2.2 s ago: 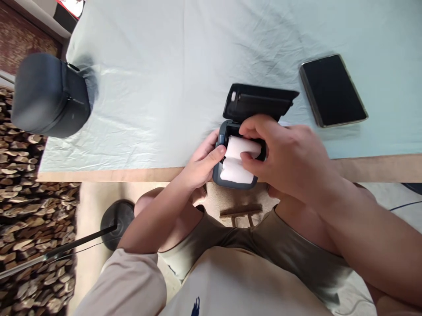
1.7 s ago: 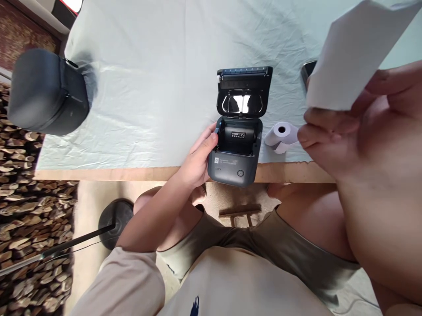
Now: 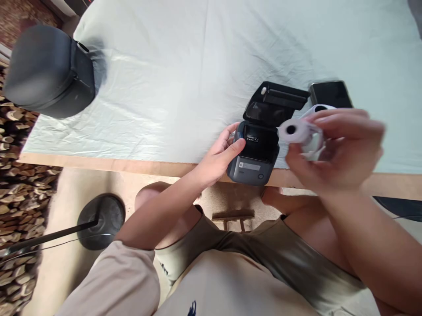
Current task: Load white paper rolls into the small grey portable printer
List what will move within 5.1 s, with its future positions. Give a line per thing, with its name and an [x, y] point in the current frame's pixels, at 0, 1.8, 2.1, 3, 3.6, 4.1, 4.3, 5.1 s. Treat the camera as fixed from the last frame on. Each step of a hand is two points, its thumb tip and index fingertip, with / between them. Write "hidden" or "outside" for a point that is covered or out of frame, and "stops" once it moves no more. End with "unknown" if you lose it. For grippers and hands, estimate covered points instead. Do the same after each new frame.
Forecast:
white paper roll with wide black core: [318, 111] [318, 111] [318, 111] [318, 111] [318, 111] [318, 111] [318, 111] [268, 141]
white paper roll with narrow core: [298, 136] [254, 177] [250, 179] [258, 151] [267, 144] [299, 144] [291, 142] [294, 143]
left hand: [248, 133]/[245, 124] [255, 168]/[238, 119] [252, 152]/[245, 125] [248, 144]/[245, 120] [247, 138]/[238, 121] [248, 133]/[240, 119] [248, 134]/[240, 119] [246, 137]/[241, 117]

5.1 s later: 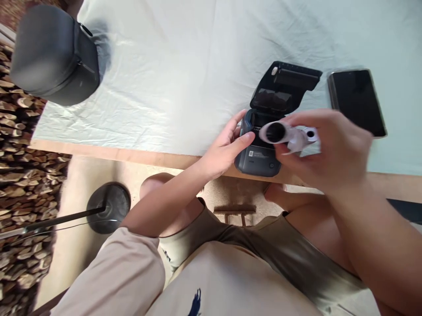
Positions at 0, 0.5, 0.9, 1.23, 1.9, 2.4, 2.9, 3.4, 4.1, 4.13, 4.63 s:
small grey portable printer: [260, 145] [259, 146] [259, 145] [260, 144] [267, 145] [261, 148] [264, 150] [265, 147] [263, 147] [263, 148] [262, 154]
white paper roll with wide black core: [280, 134] [274, 125] [271, 138] [263, 143] [266, 169] [258, 173] [261, 173] [261, 171] [267, 146] [266, 147] [282, 136]
left hand: [256, 129]/[250, 109] [254, 131]/[248, 109] [254, 130]/[249, 108] [262, 146]/[249, 108] [261, 170]/[245, 102] [254, 155]/[254, 115] [244, 126]/[251, 113] [237, 124]/[245, 107] [255, 140]/[253, 110] [255, 141]/[253, 110] [255, 137]/[255, 115]
right hand: [282, 137]/[282, 124] [280, 123]/[274, 119] [266, 133]/[274, 140] [261, 169]/[266, 166] [274, 144]/[272, 124] [260, 157]/[255, 132] [263, 155]/[261, 132] [268, 161]/[269, 129] [273, 142]/[270, 137] [272, 142]/[269, 138] [283, 140]/[280, 118]

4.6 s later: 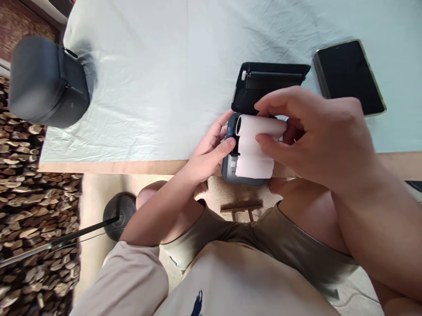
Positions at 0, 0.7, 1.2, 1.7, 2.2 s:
white paper roll with wide black core: [258, 132] [366, 95] hidden hidden hidden
white paper roll with narrow core: hidden [294, 126] [294, 126] [316, 128] [340, 120]
right hand: [263, 135]/[255, 113] [310, 115]/[341, 90] [287, 139]/[295, 115] [291, 133]/[298, 117] [326, 132]/[349, 92]

